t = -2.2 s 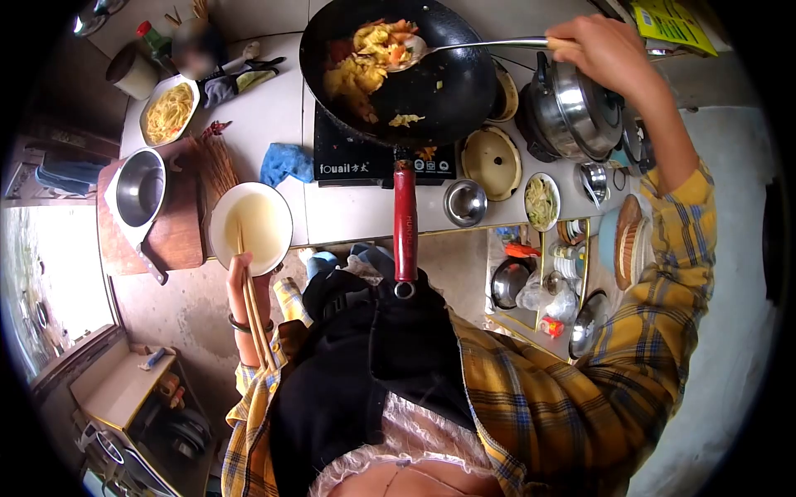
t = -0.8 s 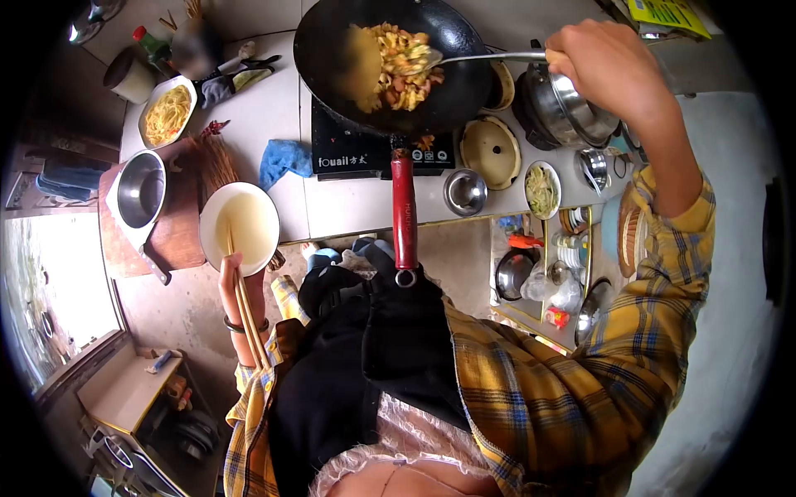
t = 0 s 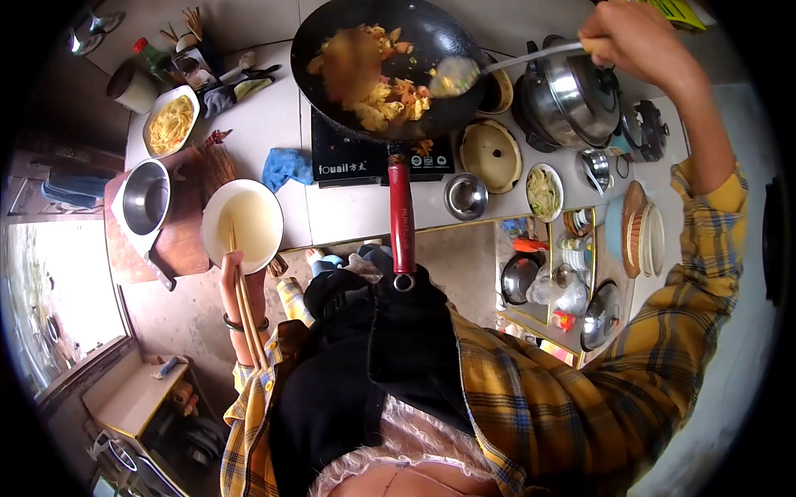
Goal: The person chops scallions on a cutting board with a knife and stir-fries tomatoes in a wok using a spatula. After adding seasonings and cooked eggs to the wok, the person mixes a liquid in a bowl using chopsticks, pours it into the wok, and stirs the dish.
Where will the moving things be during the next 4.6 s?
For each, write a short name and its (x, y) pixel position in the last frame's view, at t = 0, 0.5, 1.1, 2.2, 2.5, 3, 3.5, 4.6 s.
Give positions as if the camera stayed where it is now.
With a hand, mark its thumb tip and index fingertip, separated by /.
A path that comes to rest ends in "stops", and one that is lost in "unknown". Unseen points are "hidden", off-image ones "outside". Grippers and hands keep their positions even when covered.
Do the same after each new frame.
metal spatula with wooden handle: (516, 60) (509, 88) (505, 66) (471, 48) (484, 87) (489, 100) (493, 109) (478, 49)
white bowl with dark rim: (243, 226) (238, 230) (238, 229) (276, 68) (339, 35) (362, 30) (375, 34) (227, 181)
pair of wooden chopsticks: (244, 299) (241, 300) (241, 301) (215, 135) (288, 66) (333, 44) (356, 56) (219, 259)
left hand: (260, 258)/(247, 257) (246, 258)/(243, 256) (250, 262)/(244, 259) (246, 80)/(251, 81) (320, 38)/(318, 36) (355, 24)/(344, 33) (380, 34)/(352, 38) (215, 207)/(230, 196)
right hand: (593, 54)/(593, 43) (600, 81)/(610, 78) (588, 67)/(575, 48) (542, 81)/(533, 66) (541, 140)/(534, 126) (536, 141)/(528, 136) (532, 145)/(523, 134) (548, 65)/(544, 61)

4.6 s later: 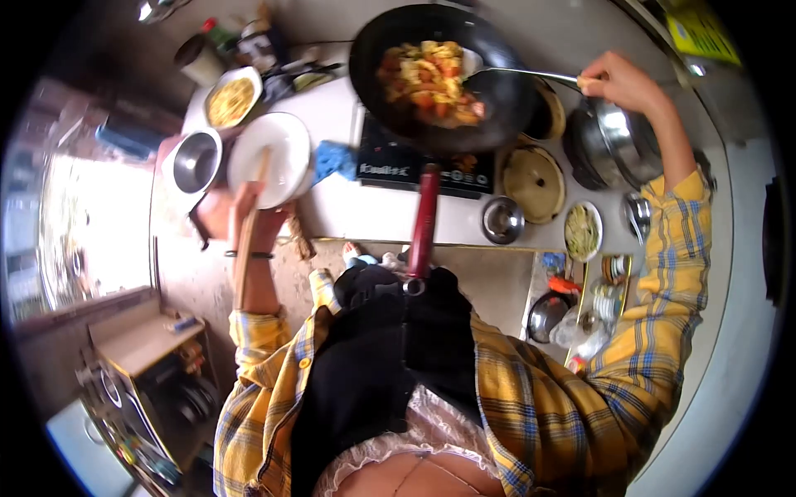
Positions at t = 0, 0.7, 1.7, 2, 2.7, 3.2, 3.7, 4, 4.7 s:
metal spatula with wooden handle: (522, 71) (480, 83) (486, 82) (461, 40) (537, 106) (529, 132) (558, 92) (538, 67) (482, 38)
white bowl with dark rim: (270, 159) (283, 205) (281, 208) (285, 206) (296, 203) (290, 199) (285, 198) (284, 199) (283, 204)
pair of wooden chopsticks: (249, 226) (267, 260) (264, 261) (266, 260) (275, 257) (272, 254) (269, 255) stops
left hand: (254, 179)/(270, 173) (268, 231)/(275, 225) (265, 225)/(275, 223) (270, 224)/(279, 221) (288, 226)/(288, 224) (276, 216)/(284, 218) (271, 216)/(279, 218) stops
right hand: (590, 93)/(587, 89) (559, 88)/(563, 80) (552, 72)/(566, 73) (524, 60)/(533, 66) (610, 145)/(628, 175) (628, 150)/(651, 183) (650, 95)/(651, 87) (603, 64)/(615, 62) (551, 37)/(563, 36)

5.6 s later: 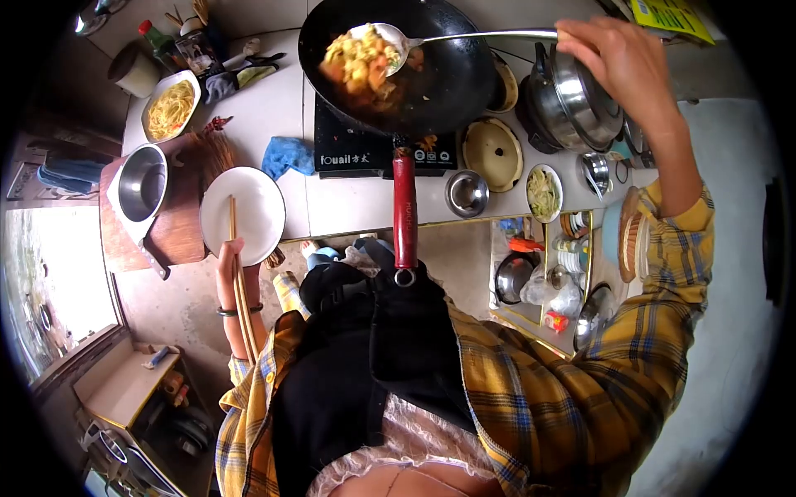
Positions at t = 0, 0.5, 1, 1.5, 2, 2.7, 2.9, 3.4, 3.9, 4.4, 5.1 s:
metal spatula with wooden handle: (466, 35) (462, 86) (458, 87) (445, 36) (484, 89) (562, 107) (513, 83) (517, 42) (471, 33) (461, 67) (503, 60)
white bowl with dark rim: (243, 215) (243, 214) (244, 219) (245, 219) (250, 211) (254, 205) stops
pair of wooden chopsticks: (239, 281) (237, 279) (239, 286) (240, 285) (243, 277) (244, 271) stops
left hand: (234, 239)/(243, 239) (234, 238)/(241, 235) (235, 242)/(242, 237) (235, 244)/(243, 239) (248, 237)/(240, 228) (264, 238)/(252, 230) (259, 230)/(251, 227) (252, 233)/(256, 234) (261, 231)/(258, 231) (261, 240)/(257, 228) (253, 231)/(254, 233)
right hand: (567, 44)/(571, 27) (536, 87)/(546, 85) (532, 83)/(541, 75) (500, 47)/(504, 66) (521, 125)/(521, 143) (631, 143)/(648, 155) (580, 115)/(593, 121) (580, 54)/(593, 58) (532, 66)/(540, 76) (543, 98)/(538, 82) (589, 84)/(589, 75)

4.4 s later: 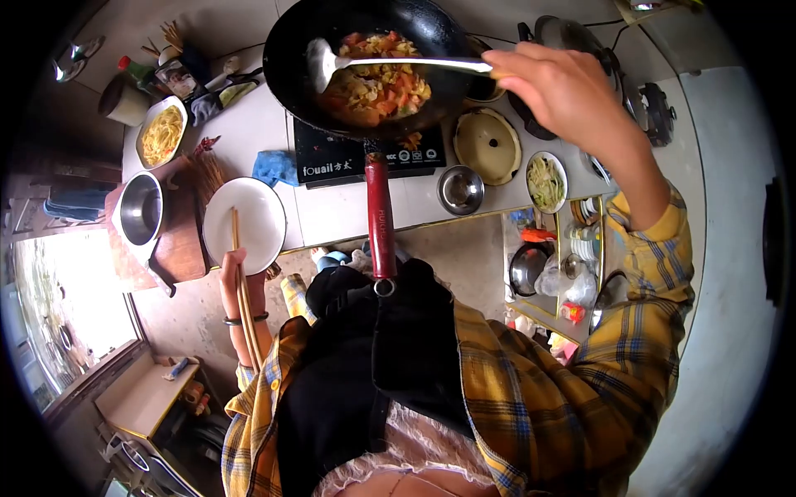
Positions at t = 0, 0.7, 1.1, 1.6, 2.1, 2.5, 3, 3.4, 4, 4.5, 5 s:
metal spatula with wooden handle: (410, 61) (462, 45) (449, 101) (467, 74) (478, 43) (514, 19) (486, 11) (422, 59) (411, 50) (398, 40) (415, 36)
white bowl with dark rim: (245, 225) (243, 222) (242, 223) (251, 218) (252, 215) (252, 214) (245, 218) (233, 229) (227, 234) (231, 233) (241, 228)
left hand: (248, 257)/(244, 245) (239, 248)/(241, 251) (248, 253)/(245, 254) (254, 244)/(252, 245) (256, 240)/(254, 243) (258, 243)/(252, 244) (258, 251)/(247, 249) (231, 256)/(236, 258) (233, 263)/(233, 263) (225, 256)/(230, 257) (237, 254)/(242, 253)
right hand: (508, 80)/(501, 63) (564, 57)/(562, 46) (566, 94)/(555, 73) (570, 80)/(567, 60) (584, 62)/(574, 42) (597, 20)/(591, 6) outside (503, 60)/(510, 53) outside (501, 40)/(469, 13) (496, 52)/(480, 31)

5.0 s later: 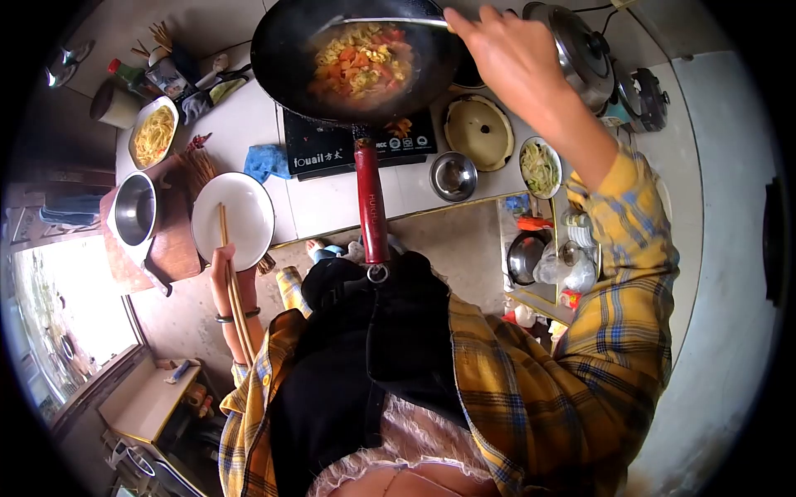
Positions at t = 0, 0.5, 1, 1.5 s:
metal spatula with wooden handle: (398, 20) (446, 25) (458, 79) (455, 64)
white bowl with dark rim: (233, 221) (235, 221) (240, 214) (247, 211)
pair of wooden chopsticks: (231, 287) (235, 286) (240, 281) (250, 277)
left hand: (229, 247)/(234, 246) (239, 246)/(233, 247) (234, 243)/(239, 235) (246, 236)/(250, 234)
right hand: (480, 32)/(462, 12) (561, 74)/(550, 51) (548, 99)/(550, 93) (547, 78)/(547, 68)

